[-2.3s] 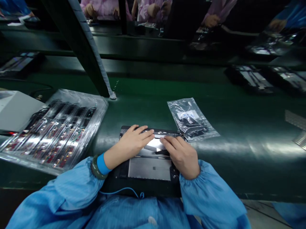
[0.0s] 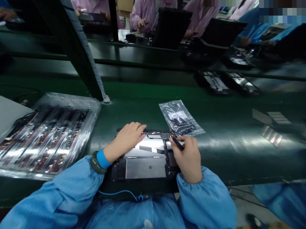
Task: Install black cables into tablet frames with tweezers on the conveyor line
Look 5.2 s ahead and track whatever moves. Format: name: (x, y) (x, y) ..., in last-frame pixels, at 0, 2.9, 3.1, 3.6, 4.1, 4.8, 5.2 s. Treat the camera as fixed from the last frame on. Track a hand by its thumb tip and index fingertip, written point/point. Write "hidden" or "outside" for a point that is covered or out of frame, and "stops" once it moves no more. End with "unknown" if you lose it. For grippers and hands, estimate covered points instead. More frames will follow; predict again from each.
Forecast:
black tablet frame with silver panel: (146, 157) (160, 159) (148, 166) (157, 85) (137, 74) stops
black tweezers: (177, 143) hidden (186, 157) (174, 92) (167, 106) (158, 142) (147, 151)
thin black flex cable: hidden hidden hidden hidden hidden (146, 143) (132, 153)
left hand: (144, 135)/(145, 128) (132, 127)/(130, 129) (136, 133)/(133, 131) (105, 138)/(109, 131) (64, 138)/(65, 133) (29, 130)/(24, 127) (61, 137)/(62, 135)
right hand: (174, 140)/(177, 141) (193, 158)/(174, 146) (182, 156)/(168, 143) (181, 87)/(181, 89) (159, 111)/(156, 110) (147, 144)/(147, 141) (137, 153)/(134, 150)

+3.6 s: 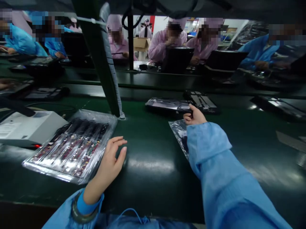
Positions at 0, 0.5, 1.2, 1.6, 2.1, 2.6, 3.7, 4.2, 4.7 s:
black tablet frame with silver panel: (168, 106) (132, 101) stops
black tweezers: (184, 111) (178, 124) (169, 159) (158, 167) (153, 161) (143, 168) (170, 148) outside (95, 159)
thin black flex cable: hidden hidden (158, 159) (144, 167) (143, 158) (141, 149) (144, 152) hidden hidden
pale adhesive backing strip: hidden hidden hidden hidden hidden (141, 151) (155, 144) hidden hidden
left hand: (123, 148)/(126, 142) (92, 145)/(93, 141) (67, 136)/(63, 133) (91, 143)/(90, 142) (144, 163)/(144, 172) (138, 158)/(138, 167) (139, 161)/(144, 165) unknown
right hand: (190, 107)/(191, 109) (170, 128)/(167, 126) (159, 159)/(158, 157) (150, 166)/(146, 165) (143, 159)/(145, 164) (144, 163)/(139, 160) (153, 150)/(153, 151) outside (79, 166)/(80, 170)

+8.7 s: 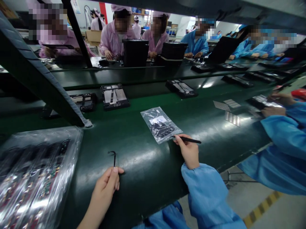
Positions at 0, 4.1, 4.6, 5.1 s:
black tweezers: (188, 140) (65, 177) (71, 176) (84, 161)
thin black flex cable: (115, 158) hidden hidden (79, 170)
right hand: (176, 136)/(177, 136) (61, 176)/(63, 173) (68, 174)/(67, 173) (84, 158)/(85, 156)

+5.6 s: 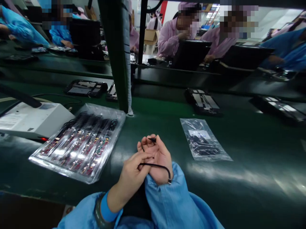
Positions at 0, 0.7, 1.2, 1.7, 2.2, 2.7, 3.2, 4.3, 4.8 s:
black tablet frame with silver panel: (203, 102) (203, 102) (203, 102) (203, 102) (203, 102) (203, 102) (203, 102) (184, 93) (185, 93)
black tweezers: (153, 139) (164, 143) (162, 146) (159, 145) (153, 147) (154, 146) (167, 147) (240, 149) (243, 152)
thin black flex cable: (158, 167) (134, 144) (135, 143) (133, 140) (132, 146) (134, 145) (131, 142) (177, 91) hidden
left hand: (148, 161)/(152, 157) (149, 151)/(149, 157) (142, 146)/(147, 151) (141, 146)/(148, 150) (143, 155)/(148, 152) (144, 153)/(149, 151) (144, 149)/(146, 151) (174, 95)/(174, 98) (165, 94)/(160, 101)
right hand: (157, 136)/(154, 137) (162, 140)/(160, 137) (156, 145)/(158, 138) (153, 145)/(155, 141) (152, 145)/(150, 142) (154, 145)/(151, 142) (168, 145)/(166, 140) (242, 147)/(229, 143) (242, 146)/(236, 144)

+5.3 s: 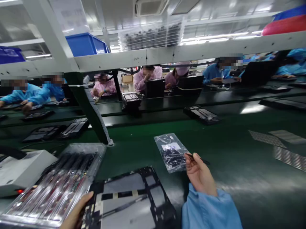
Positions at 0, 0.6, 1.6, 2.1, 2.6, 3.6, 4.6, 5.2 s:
black tablet frame with silver panel: (135, 144) (125, 199) (124, 197) stops
black tweezers: (197, 158) (151, 159) (142, 163) (132, 174) (116, 207) (158, 167) (132, 188) (129, 195)
thin black flex cable: hidden (95, 172) (104, 167) (125, 169) (119, 184) (145, 164) (125, 179) (130, 179)
right hand: (191, 155)/(192, 154) (140, 161)/(144, 159) (136, 163)/(137, 164) (123, 172)/(124, 180) (121, 191)/(121, 196) (144, 166)/(147, 165) (138, 179)/(131, 177) (136, 184)/(131, 182)

